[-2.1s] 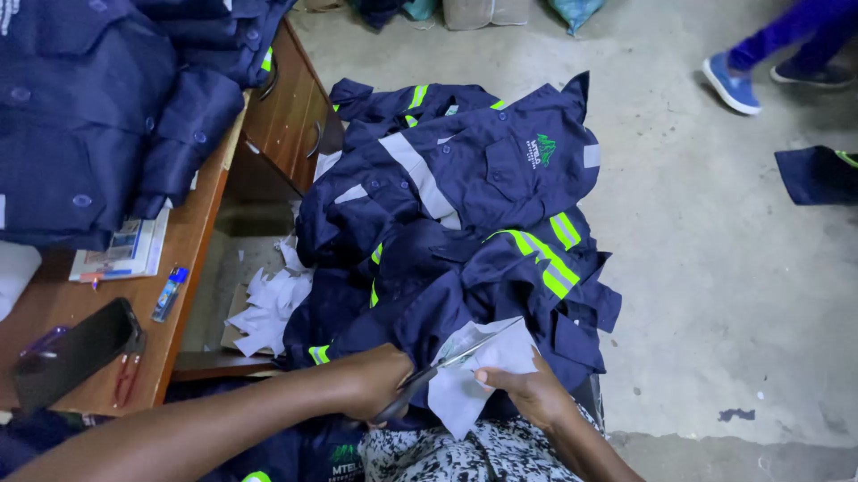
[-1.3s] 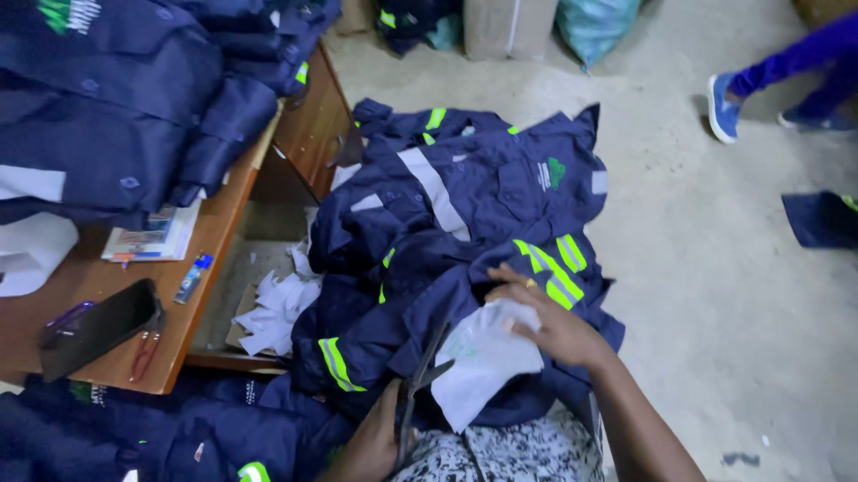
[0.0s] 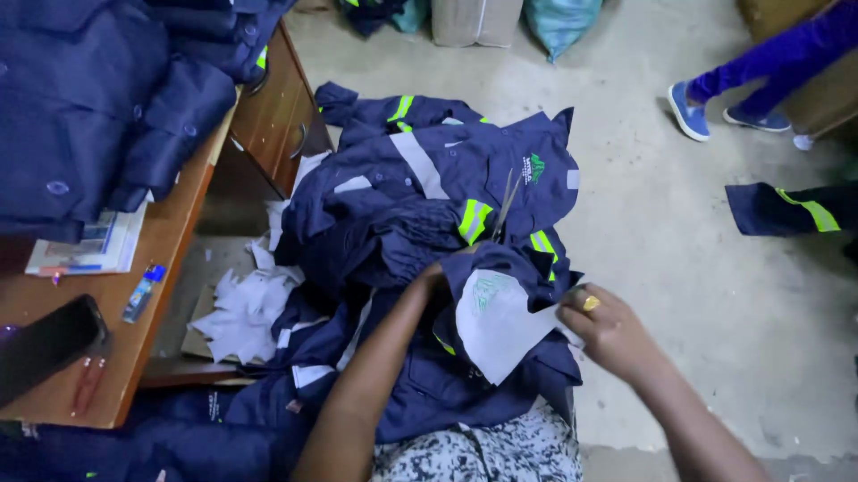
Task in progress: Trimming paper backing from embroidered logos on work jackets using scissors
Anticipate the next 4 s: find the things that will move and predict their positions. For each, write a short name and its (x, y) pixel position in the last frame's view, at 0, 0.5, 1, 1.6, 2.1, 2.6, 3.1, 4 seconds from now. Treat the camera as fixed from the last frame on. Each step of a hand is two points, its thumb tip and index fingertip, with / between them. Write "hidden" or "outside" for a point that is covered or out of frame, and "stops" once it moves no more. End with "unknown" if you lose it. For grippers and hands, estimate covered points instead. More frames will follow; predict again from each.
black-handled scissors: (499, 225) (491, 226) (409, 304) (428, 292) (389, 244) (462, 236) (442, 270) (507, 347)
navy work jacket with neon yellow stripes: (436, 254) (433, 266) (425, 260) (439, 263) (460, 282) (414, 277) (420, 292) (430, 292)
white paper backing: (503, 324) (477, 343) (519, 276) (495, 338) (505, 365) (519, 283) (517, 272) (511, 255)
left hand: (498, 282)/(489, 256) (493, 258)/(485, 232) (440, 355)/(429, 322) (448, 336)/(434, 306) (420, 318)/(409, 276) (468, 246)/(469, 247) (472, 306)/(448, 261) (516, 399)/(518, 381)
right hand: (560, 313)/(554, 312) (505, 365)/(503, 353) (514, 299)/(507, 301) (501, 347)/(508, 343) (546, 358)/(525, 345) (560, 285)/(555, 287) (536, 265)/(523, 244) (552, 278)/(547, 268)

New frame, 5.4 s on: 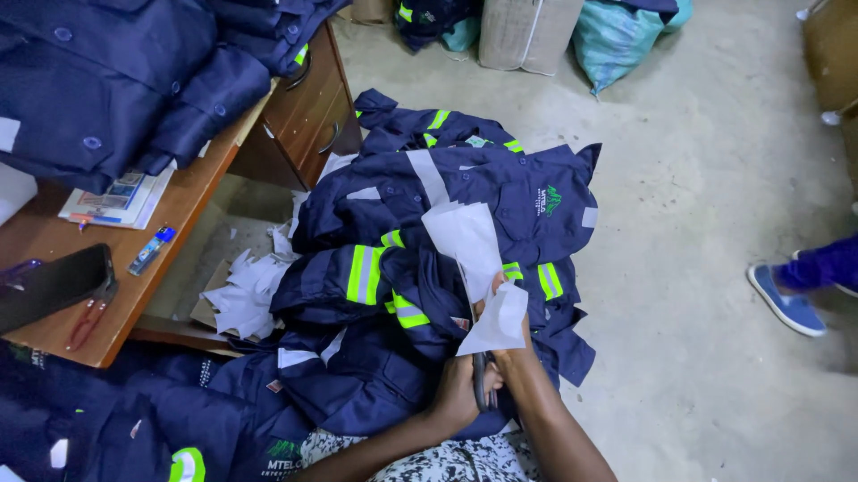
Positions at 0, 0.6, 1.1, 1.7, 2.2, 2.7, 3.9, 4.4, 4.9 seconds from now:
black-handled scissors: (479, 359) (468, 377) (436, 361) (427, 376) (426, 374) (431, 368) (413, 377) (419, 335) (339, 278)
white paper backing: (480, 274) (472, 285) (512, 325) (513, 314) (510, 350) (507, 362) (465, 380) (502, 365) (492, 304)
left hand: (494, 372)/(494, 363) (486, 374)/(486, 353) (415, 390)/(413, 382) (397, 441)/(391, 422) (403, 425)/(398, 420) (382, 409)/(387, 404) (395, 431)/(384, 419) (392, 381)/(394, 355) (350, 306)/(317, 263)
right hand: (502, 279)/(492, 276) (495, 299)/(476, 290) (526, 300)/(497, 296) (507, 323)/(492, 323) (489, 399)/(482, 359) (486, 395)/(483, 369) (470, 406)/(484, 376) (517, 353)/(524, 329) (466, 338)/(488, 316)

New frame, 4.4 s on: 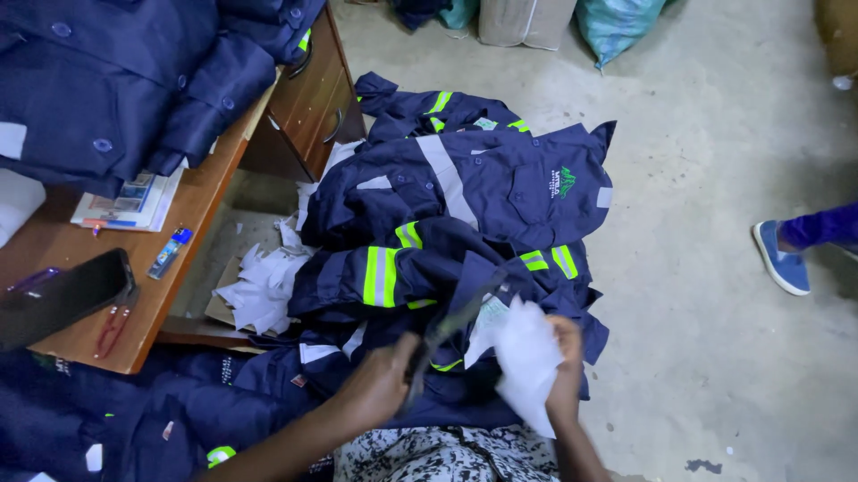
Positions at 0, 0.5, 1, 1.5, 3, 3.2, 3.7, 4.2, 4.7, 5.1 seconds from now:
black-handled scissors: (442, 332) (354, 275) (377, 138) (406, 180) (403, 285) (473, 311) (375, 279) (451, 317) (572, 322) (427, 273)
navy work jacket with neon yellow stripes: (432, 278) (442, 271) (504, 157) (442, 187) (493, 147) stops
navy work jacket with grey stripes: (369, 355) (369, 355) (369, 355) (369, 355) (464, 344) (464, 336) (482, 359) (465, 355) (507, 285) (514, 315)
white paper backing: (526, 359) (511, 296) (684, 152) (546, 204) hidden hidden hidden hidden hidden hidden
left hand: (417, 379)/(417, 354) (366, 303)/(331, 260) (359, 134)/(347, 121) (408, 188)/(391, 171) (401, 300)/(409, 305) (474, 344)/(470, 333) (422, 331)/(420, 301) (468, 394)/(481, 360) (568, 410)/(587, 363) (459, 333)/(459, 302)
right hand: (541, 347)/(547, 322) (486, 332)/(507, 309) (592, 172)/(620, 157) (531, 219)/(536, 221) (524, 400)/(536, 389) (497, 405)/(501, 389) (484, 377)/(483, 386) (438, 380)/(426, 375) (473, 371)/(458, 352) (554, 386)/(521, 342)

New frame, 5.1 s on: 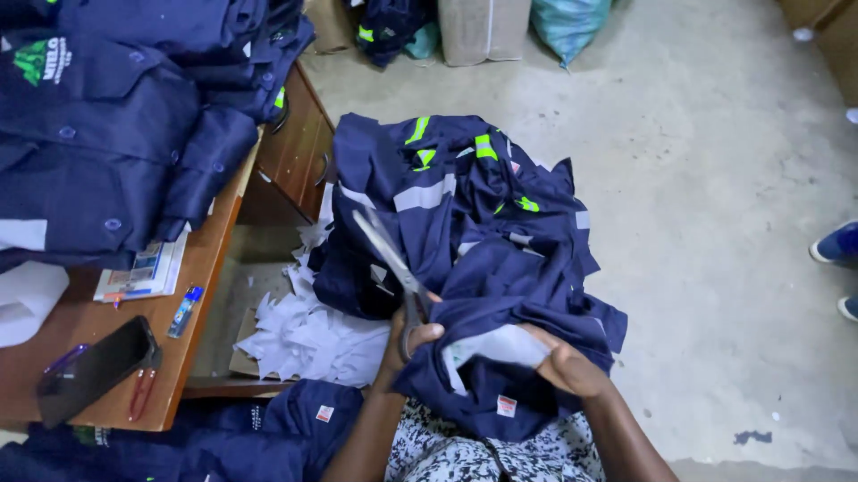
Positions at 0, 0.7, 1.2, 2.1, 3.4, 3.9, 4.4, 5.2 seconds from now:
black-handled scissors: (408, 281) (372, 275) (444, 303) (392, 298) (430, 375) (435, 381) (430, 371) (420, 366)
navy work jacket with grey stripes: (483, 301) (469, 302) (444, 301) (439, 273) (445, 283) stops
white paper backing: (493, 351) (423, 377) (447, 302) (479, 336) (510, 305) (516, 300) (506, 309) (489, 328)
left hand: (445, 331)/(443, 303) (401, 309)/(389, 291) (466, 337)/(463, 307) (428, 344)/(416, 318) (426, 426)/(434, 401) (423, 433)/(419, 430) (415, 420)/(409, 413) (405, 405)/(397, 408)
right hand: (541, 363)/(507, 330) (442, 379)/(434, 382) (462, 272)/(455, 271) (506, 322)/(517, 312) (484, 318)/(482, 331) (489, 316)/(502, 336) (474, 340)/(475, 342) (460, 358)/(466, 373)

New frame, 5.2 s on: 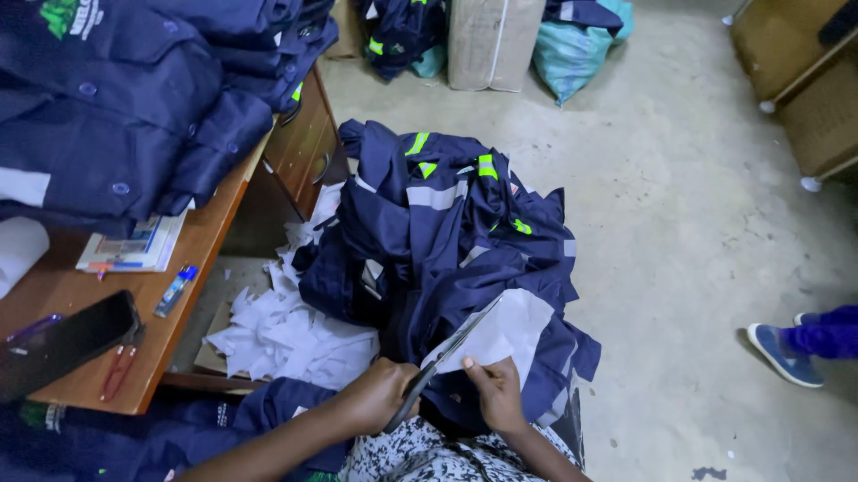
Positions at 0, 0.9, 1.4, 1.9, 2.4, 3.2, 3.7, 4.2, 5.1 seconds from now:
black-handled scissors: (432, 367) (430, 346) (428, 354) (439, 359) (446, 372) (443, 357) (313, 218) (512, 291) (445, 290)
navy work jacket with grey stripes: (449, 288) (475, 276) (466, 280) (462, 278) (464, 278) (471, 278) (448, 252) (465, 290) (449, 295)
white paper backing: (499, 335) (507, 345) (491, 353) (484, 363) (481, 378) (504, 344) (435, 344) (506, 369) (523, 361)
left hand: (415, 405)/(407, 407) (384, 371)/(377, 371) (386, 375)/(380, 373) (400, 381)/(395, 384) (407, 386)/(402, 390) (472, 379)/(457, 363) (369, 257)/(347, 212) (500, 312)/(504, 302) (459, 318)/(457, 323)
right hand: (469, 362)/(473, 378) (511, 343)/(497, 355) (492, 363)/(489, 353) (482, 378)/(481, 364) (491, 405)/(489, 391) (547, 342)/(538, 321) (472, 375)/(472, 358) (514, 452)/(519, 397) (565, 328)/(559, 356)

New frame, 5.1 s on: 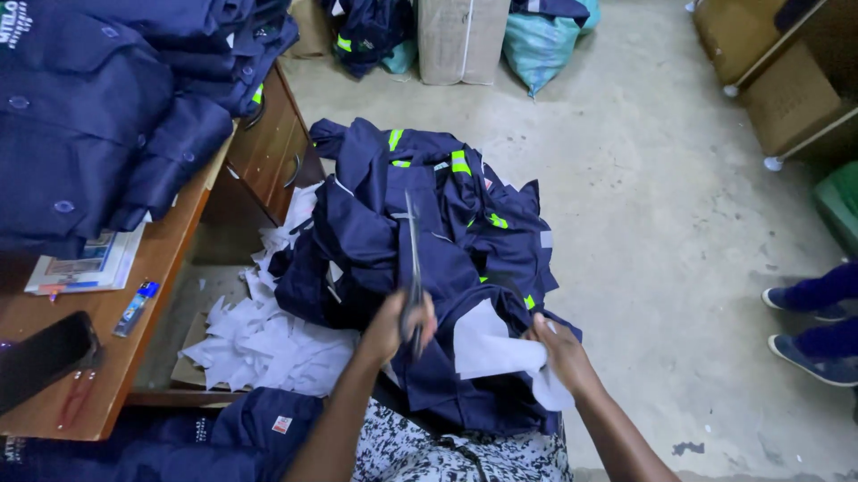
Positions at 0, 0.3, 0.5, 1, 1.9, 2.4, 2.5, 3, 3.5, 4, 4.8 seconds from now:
black-handled scissors: (416, 284) (423, 315) (426, 304) (458, 348) (420, 398) (434, 417) (439, 415) (443, 374) (400, 364) (406, 405) (423, 390)
navy work jacket with grey stripes: (422, 288) (431, 275) (421, 273) (417, 278) (406, 283) (403, 274) (401, 274) (403, 274) (415, 276) (420, 276) (432, 280)
white paper backing: (499, 351) (480, 350) (476, 345) (502, 338) (458, 314) (470, 319) (471, 320) (470, 328) (471, 338) (482, 357) (471, 388)
left hand: (430, 312)/(429, 316) (450, 360)/(450, 332) (448, 348)/(454, 333) (462, 398)/(466, 376) (417, 459)/(405, 468) (445, 426)/(441, 423) (446, 423)/(441, 419) (441, 414)/(434, 410) (377, 392)/(379, 373) (356, 442)/(361, 433) (381, 422)/(381, 410)
right hand: (540, 316)/(535, 344) (505, 426)/(489, 352) (510, 403)/(501, 375) (524, 331)/(507, 328) (476, 324)/(459, 315) (483, 333)/(461, 321) (484, 335)/(461, 326) (472, 371)/(471, 346) (490, 349)/(474, 331) (483, 348)/(480, 359) (454, 404)/(460, 387)

